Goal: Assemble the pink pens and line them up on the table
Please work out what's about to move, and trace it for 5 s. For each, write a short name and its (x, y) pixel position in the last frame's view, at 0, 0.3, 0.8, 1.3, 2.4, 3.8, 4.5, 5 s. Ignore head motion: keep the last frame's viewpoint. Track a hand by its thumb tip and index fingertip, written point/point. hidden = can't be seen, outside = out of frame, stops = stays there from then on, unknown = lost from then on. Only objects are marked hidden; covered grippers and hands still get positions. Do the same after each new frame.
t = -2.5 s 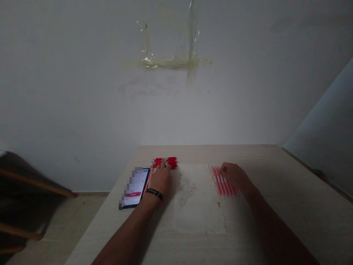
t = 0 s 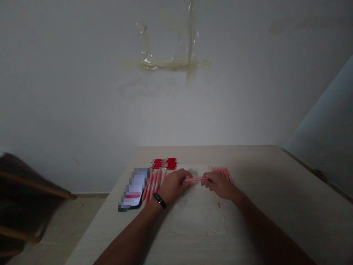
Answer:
pink pen barrel with clip: (190, 180) (191, 181) (191, 181) (190, 181) (189, 181) (196, 188) (194, 191) (194, 191)
white pen refill: hidden hidden hidden hidden hidden (200, 172) (195, 179) (195, 185)
left hand: (190, 182)/(192, 180) (193, 182)/(194, 184) (193, 181)/(193, 183) (193, 181)/(193, 182) (191, 180)/(193, 181) (195, 191)/(198, 190) (190, 181)/(193, 179) (190, 188)/(195, 187)
right hand: (203, 181)/(204, 187) (200, 181)/(203, 187) (200, 180)/(201, 183) (200, 182)/(200, 183) (203, 181)/(204, 181) (212, 181)/(203, 175) (209, 184)/(199, 181) (205, 186)/(199, 186)

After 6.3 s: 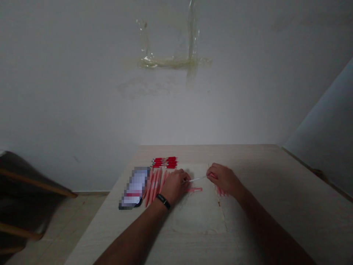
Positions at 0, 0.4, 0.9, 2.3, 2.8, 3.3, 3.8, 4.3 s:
pink pen grip section: (211, 174) (207, 177) (200, 182) (204, 178) (204, 179) (205, 177) (201, 178) (197, 178)
right hand: (209, 176)/(209, 178) (205, 180)/(205, 182) (197, 184)/(198, 186) (201, 181)/(200, 181) (202, 182)/(201, 183) (208, 180)/(202, 179) (204, 180)/(199, 180) (197, 182)/(194, 181)

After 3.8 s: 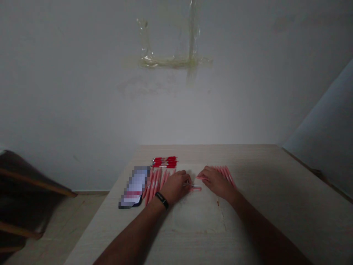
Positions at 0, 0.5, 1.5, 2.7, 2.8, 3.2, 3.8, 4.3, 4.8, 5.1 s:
pink pen barrel with clip: (195, 189) (195, 189) (192, 179) (193, 185) stops
left hand: (190, 187)/(190, 185) (189, 189)/(190, 188) (193, 179)/(194, 178) (194, 187)/(196, 186) stops
right hand: (204, 180)/(199, 180) (197, 181)/(194, 180) (199, 182)/(201, 184) (200, 188)/(201, 189) (200, 188)/(201, 188) (200, 187)/(200, 188) (205, 184)/(206, 185) (207, 186)/(208, 186) (207, 191)/(205, 190) (204, 190)/(203, 186)

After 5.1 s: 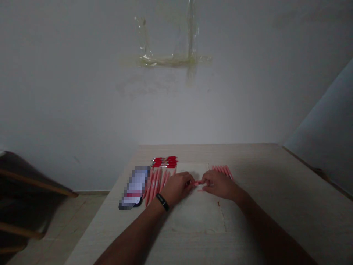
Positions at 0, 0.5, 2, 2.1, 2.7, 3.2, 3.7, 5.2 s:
pink pen barrel with clip: (194, 184) (194, 186) (196, 197) stops
left hand: (195, 185)/(194, 185) (197, 188)/(198, 188) (194, 188)/(196, 187) (193, 187)/(195, 187) (187, 191)/(189, 191) (182, 176)/(181, 179) (180, 174)/(180, 176) (189, 188)/(193, 189)
right hand: (204, 190)/(203, 185) (200, 191)/(201, 190) (199, 188)/(201, 189) (199, 188)/(200, 187) (204, 188)/(205, 188) (209, 180)/(209, 182) (209, 180)/(210, 182) (202, 188)/(202, 189)

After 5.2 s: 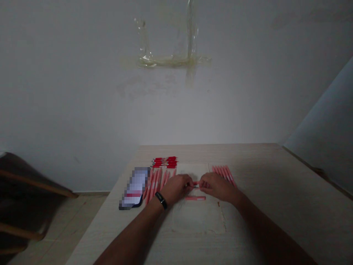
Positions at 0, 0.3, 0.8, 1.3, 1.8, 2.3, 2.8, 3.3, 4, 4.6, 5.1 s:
pink pen barrel with clip: (195, 198) (195, 198) (195, 198) (199, 199) (194, 185) (194, 182) (192, 177) (191, 180) (191, 180) stops
pink pen grip section: (196, 183) (196, 183) (196, 181) (202, 180) (203, 179) (201, 179) (196, 183) stops
left hand: (189, 188)/(193, 189) (191, 188)/(194, 189) (196, 186)/(195, 181) (199, 202)/(195, 200) (193, 186)/(193, 187) (193, 183)/(192, 184) (192, 180)/(190, 181) (188, 182)/(189, 182) (189, 183)/(188, 183) (189, 183)/(187, 183) (191, 185)/(189, 186)
right hand: (202, 188)/(202, 189) (203, 189)/(203, 189) (199, 186)/(199, 187) (204, 180)/(205, 181) (204, 179)/(205, 180) (203, 181)/(199, 178) (201, 186)/(202, 186) stops

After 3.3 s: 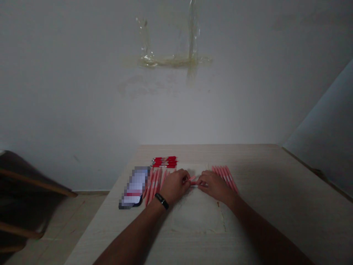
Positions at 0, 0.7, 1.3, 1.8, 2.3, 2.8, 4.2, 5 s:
pink pen barrel with clip: (191, 180) (192, 180) (191, 181) (192, 183) (193, 194) stops
pink pen grip section: (196, 183) (196, 183) (196, 183) (196, 183) (199, 181) (196, 182) (198, 180) (202, 174)
white pen refill: (194, 186) (194, 186) (194, 186) (194, 186) (191, 181) (189, 177) (192, 183) (191, 178)
left hand: (188, 182)/(189, 182) (189, 183)/(188, 183) (189, 182)/(188, 183) (191, 185)/(189, 185) (195, 188)/(195, 188) (183, 181)/(185, 181) (186, 184)/(189, 184) (183, 182)/(185, 182)
right hand: (200, 187)/(200, 186) (201, 186)/(201, 186) (201, 187)/(200, 187) (201, 186)/(201, 187) (203, 183)/(203, 183) (199, 182)/(200, 182) (199, 182)/(199, 181) (205, 173)/(206, 174)

